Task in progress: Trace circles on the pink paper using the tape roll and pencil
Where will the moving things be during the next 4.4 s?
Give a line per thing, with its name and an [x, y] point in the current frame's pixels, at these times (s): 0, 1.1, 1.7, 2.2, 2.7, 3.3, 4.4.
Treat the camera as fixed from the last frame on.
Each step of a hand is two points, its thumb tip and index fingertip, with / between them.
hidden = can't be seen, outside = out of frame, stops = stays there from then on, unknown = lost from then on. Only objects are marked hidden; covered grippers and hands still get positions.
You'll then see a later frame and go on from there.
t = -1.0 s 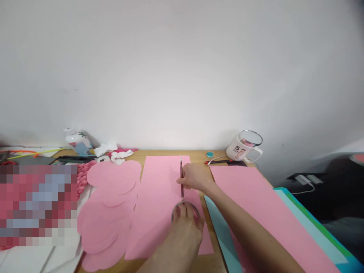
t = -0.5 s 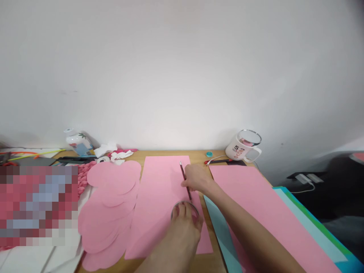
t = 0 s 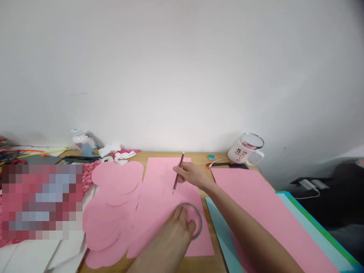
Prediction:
thin tape roll: [188, 221] [153, 222] stops
dark red pencil: [179, 172] [177, 178] [177, 178] [177, 178] [176, 179] [155, 179] [157, 183]
left hand: [187, 223]/[189, 226] [137, 238]/[146, 238] [141, 238]/[149, 235] [146, 232]/[164, 217] [152, 228]/[165, 217] [160, 224]/[165, 217] [159, 220]/[164, 216]
right hand: [174, 169]/[179, 178] [173, 175]/[175, 183] [173, 174]/[175, 182] [172, 174]/[175, 182] [171, 174]/[174, 183] [148, 179]/[153, 185] [155, 185]/[157, 189]

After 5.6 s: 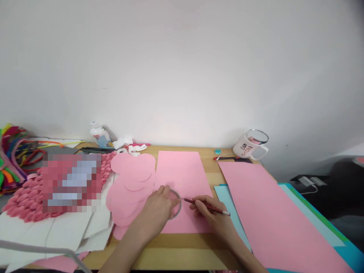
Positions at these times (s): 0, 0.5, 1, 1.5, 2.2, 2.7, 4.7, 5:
dark red pencil: [205, 206] [205, 218] [199, 247] [189, 252] [207, 235] [176, 254] [141, 194] [145, 182]
left hand: [171, 208]/[180, 204] [170, 209]/[179, 207] [170, 210]/[176, 208] [168, 209]/[174, 210] [168, 207]/[176, 207] [169, 210]/[178, 203] [186, 213]/[184, 203] [180, 205]/[183, 201]
right hand: [195, 199]/[191, 203] [192, 208]/[190, 215] [184, 235]/[181, 235] [176, 243]/[172, 241] [195, 230]/[189, 226] [170, 242]/[164, 241] [143, 201]/[145, 204] [147, 188]/[148, 188]

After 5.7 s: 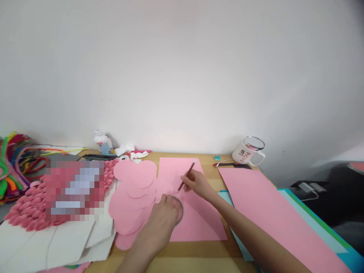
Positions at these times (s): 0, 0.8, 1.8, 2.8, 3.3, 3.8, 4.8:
thin tape roll: [172, 211] [172, 210] [170, 191] [164, 188] [167, 188] [178, 159] [190, 162]
dark red pencil: [185, 177] [216, 211] [221, 212] [302, 221] [309, 214] [315, 208] [203, 149]
pink paper sheet: [185, 197] [185, 197] [188, 197] [235, 187] [254, 200] [275, 213] [257, 196]
left hand: [166, 219]/[177, 213] [165, 230]/[172, 228] [166, 203]/[170, 206] [163, 201]/[166, 204] [164, 201]/[169, 201] [175, 171]/[180, 174] [187, 171]/[191, 169]
right hand: [182, 176]/[185, 179] [214, 205]/[209, 207] [221, 202]/[217, 202] [278, 208]/[280, 205] unknown

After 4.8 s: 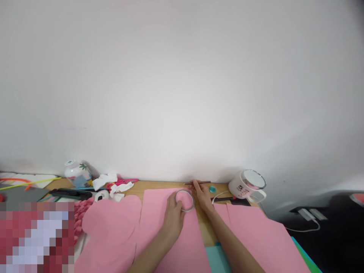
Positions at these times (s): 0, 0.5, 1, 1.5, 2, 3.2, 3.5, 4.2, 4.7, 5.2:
dark red pencil: [198, 183] [199, 185] [198, 185] [198, 185] [196, 183] [199, 185] [206, 193] [209, 207] [209, 214] [201, 229]
left hand: [179, 213]/[184, 211] [181, 212]/[186, 210] [181, 212]/[182, 208] [184, 212]/[188, 204] [189, 216]/[192, 204] [180, 211]/[188, 208] [180, 210]/[186, 209] [176, 211]/[186, 208] [178, 209]/[185, 209] [178, 208]/[185, 209]
right hand: [194, 180]/[189, 182] [193, 183]/[188, 182] [192, 183]/[188, 183] [192, 183]/[190, 185] [191, 183]/[192, 183] [194, 186]/[196, 182] [200, 193]/[203, 191] [205, 204]/[201, 205] [204, 210]/[201, 213] [196, 225]/[193, 226]

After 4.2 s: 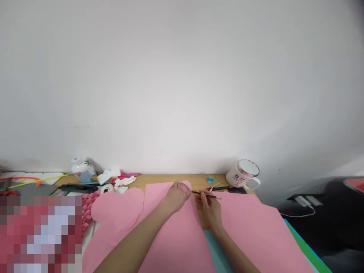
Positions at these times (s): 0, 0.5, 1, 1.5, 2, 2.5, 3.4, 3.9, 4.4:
dark red pencil: [206, 195] [206, 201] [198, 214] [186, 223] [193, 220] [204, 179] [159, 186] [158, 186] [162, 177]
right hand: [202, 192]/[199, 193] [202, 197]/[199, 201] [194, 211]/[192, 212] [184, 220]/[177, 217] [192, 220]/[185, 216] [199, 180]/[197, 181] [165, 192]/[161, 193] [164, 192]/[160, 193] [164, 179]/[161, 180]

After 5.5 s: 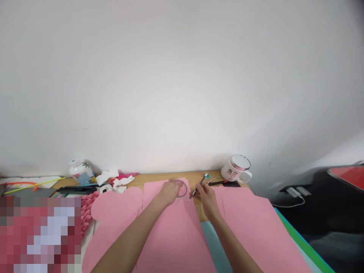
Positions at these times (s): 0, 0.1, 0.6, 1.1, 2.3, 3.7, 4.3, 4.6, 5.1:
thin tape roll: [179, 188] [179, 188] [158, 183] [157, 194] stops
dark red pencil: [198, 187] [192, 200] [185, 214] [184, 215] [171, 197] [169, 176] [167, 176] [173, 178] [178, 194]
left hand: [173, 193]/[179, 190] [172, 193]/[176, 194] [152, 191]/[155, 194] [147, 208]/[155, 205] [153, 219]/[158, 206] [152, 203]/[163, 196] [153, 201]/[162, 196] [153, 200]/[161, 197] [153, 198]/[162, 196]
right hand: [196, 182]/[196, 189] [191, 192]/[193, 200] [181, 207]/[186, 214] [180, 208]/[185, 215] [170, 191]/[170, 197] [167, 173]/[169, 176] [164, 174]/[167, 176] [169, 176]/[172, 178] [175, 190]/[178, 193]

